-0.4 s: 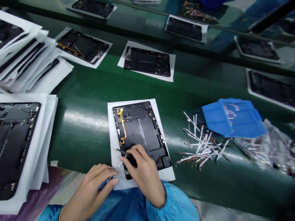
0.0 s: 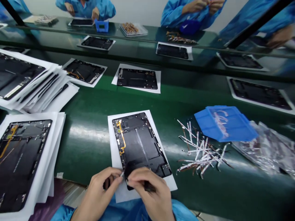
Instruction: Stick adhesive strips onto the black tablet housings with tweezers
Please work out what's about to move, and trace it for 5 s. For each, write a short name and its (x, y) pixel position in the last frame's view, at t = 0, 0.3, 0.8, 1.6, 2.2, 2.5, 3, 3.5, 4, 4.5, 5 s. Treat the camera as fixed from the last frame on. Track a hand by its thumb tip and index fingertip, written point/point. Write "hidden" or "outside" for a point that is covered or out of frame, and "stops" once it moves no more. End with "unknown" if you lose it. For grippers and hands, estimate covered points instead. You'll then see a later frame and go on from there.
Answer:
black tweezers: (147, 186) (144, 176) (142, 179) (254, 121) (145, 152) (144, 136) (141, 133) (139, 132) (135, 132) (134, 133) (139, 129)
thin copper-colored adhesive strip: (123, 174) (131, 181) (130, 181) (124, 166) (130, 153) (132, 150) (133, 148) (131, 148) (130, 147) (130, 147) (131, 141)
left hand: (122, 177)/(122, 177) (128, 175)/(130, 179) (126, 177)/(131, 175) (121, 176)/(122, 146) (121, 181)/(126, 149) (120, 184)/(126, 164) (124, 182)/(127, 163) (125, 180)/(127, 163) (122, 177)/(130, 160) (123, 175)/(130, 161) (126, 171)/(131, 151)
right hand: (130, 177)/(130, 180) (131, 172)/(131, 175) (134, 173)/(131, 174) (232, 117)/(228, 120) (136, 147)/(132, 148) (133, 136)/(134, 136) (133, 134)/(134, 133) (132, 133)/(133, 133) (132, 133)/(131, 133) (132, 133)/(130, 133) (134, 129)/(135, 127)

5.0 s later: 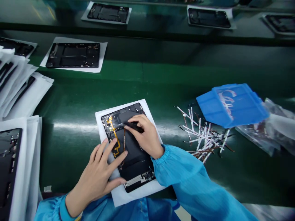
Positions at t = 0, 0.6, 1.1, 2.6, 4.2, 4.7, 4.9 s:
black tweezers: (132, 126) (138, 124) (113, 56) hidden (211, 137) (208, 138) (225, 139)
black tablet housing on white sheet: (130, 147) (130, 147) (136, 149) hidden hidden hidden hidden
thin copper-colored adhesive strip: (124, 140) (124, 154) (120, 151) hidden hidden hidden hidden
left hand: (123, 174)/(126, 152) (121, 140)/(123, 130) (120, 120)/(118, 103) unknown
right hand: (127, 126)/(127, 124) (132, 122)/(131, 125) (106, 64)/(108, 71) unknown

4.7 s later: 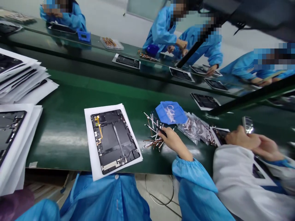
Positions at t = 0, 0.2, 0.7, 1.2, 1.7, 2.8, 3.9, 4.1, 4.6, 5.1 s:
black tweezers: (162, 132) (168, 129) (140, 155) (140, 148) (145, 156) (132, 152) (119, 144) stops
thin copper-colored adhesive strip: hidden hidden (123, 146) (116, 134) (120, 136) (119, 145) (108, 140) (107, 141) (109, 138) (110, 137)
right hand: (159, 132)/(159, 132) (163, 128)/(163, 130) (127, 151)/(127, 155) (138, 146)/(130, 152) (134, 158)/(137, 156) (120, 155)/(125, 153) (107, 145)/(110, 146) stops

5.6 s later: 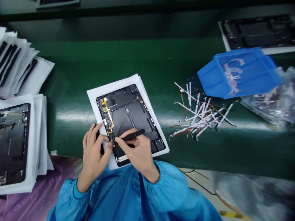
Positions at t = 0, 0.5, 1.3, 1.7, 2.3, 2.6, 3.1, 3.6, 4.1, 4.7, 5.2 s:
black tweezers: (131, 136) (131, 136) (110, 141) (112, 143) (117, 147) (116, 147) (115, 145) (116, 146) (114, 145) (120, 146) (118, 148)
thin copper-colored adhesive strip: (118, 131) (117, 131) (101, 152) (104, 154) (108, 156) (110, 158) (114, 153) (112, 151) (110, 152) stops
left hand: (109, 141)/(109, 143) (109, 141)/(108, 142) (100, 167)/(103, 154) (92, 156)/(100, 144) (107, 160)/(110, 162) (108, 162)/(109, 164) (110, 159)/(112, 163) (110, 155)/(111, 160) (109, 155)/(110, 160) (109, 156)/(110, 161) (108, 157)/(110, 163)
right hand: (117, 137)/(119, 138) (117, 137)/(119, 137) (105, 148)/(113, 144) (110, 144)/(113, 145) (112, 148)/(114, 143) (118, 144)/(114, 145) (117, 145)/(114, 144) (123, 142)/(115, 142) (116, 144)/(114, 142) (116, 145)/(117, 140) (117, 144)/(114, 143)

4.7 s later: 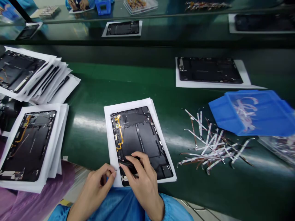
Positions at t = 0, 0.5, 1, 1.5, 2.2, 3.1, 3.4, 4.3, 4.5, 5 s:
black tweezers: (128, 164) (125, 166) (127, 182) (141, 185) (135, 195) outside (132, 165) (137, 134) stops
thin copper-colored adhesive strip: (117, 169) (117, 170) (119, 170) (125, 173) (119, 174) (118, 151) (118, 143) (126, 146) stops
left hand: (115, 172)/(115, 177) (114, 173)/(114, 179) (116, 174)/(117, 180) (124, 171)/(128, 177) (118, 174)/(124, 170) (112, 175)/(117, 144) (106, 176)/(117, 134) (113, 179)/(122, 159) (114, 181)/(122, 159) (115, 168)/(123, 158)
right hand: (124, 163)/(125, 157) (125, 161)/(122, 160) (126, 170)/(120, 169) (129, 171)/(125, 173) (129, 173)/(121, 170) (274, 106)/(268, 108) (128, 156)/(121, 149) (129, 132)/(126, 131) stops

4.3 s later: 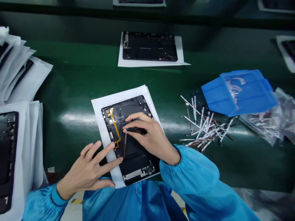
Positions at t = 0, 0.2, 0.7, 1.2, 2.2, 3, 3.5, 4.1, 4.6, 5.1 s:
black tweezers: (136, 130) (135, 130) (135, 128) (134, 127) (134, 126) (131, 127) (130, 127) (129, 124) (129, 122) (132, 120)
thin copper-colored adhesive strip: (125, 145) (124, 144) (123, 141) (118, 141) (123, 143) (121, 141) (122, 140) (123, 141) (122, 133) (122, 138)
left hand: (114, 182)/(121, 159) (116, 184)/(121, 159) (114, 170)/(122, 157) (115, 172)/(121, 159) (120, 178)/(121, 159) (122, 178)/(124, 156) (121, 171)/(124, 156) (122, 159)/(124, 139) (119, 150)/(125, 136) (120, 146)/(126, 132)
right hand: (127, 129)/(122, 129) (126, 128)/(122, 129) (126, 128)/(122, 128) (124, 127)/(123, 127) (124, 127)/(125, 128) (125, 127)/(124, 126) (126, 126)/(123, 127) (125, 124)/(123, 124) (126, 120)/(124, 121) (130, 117)/(127, 116)

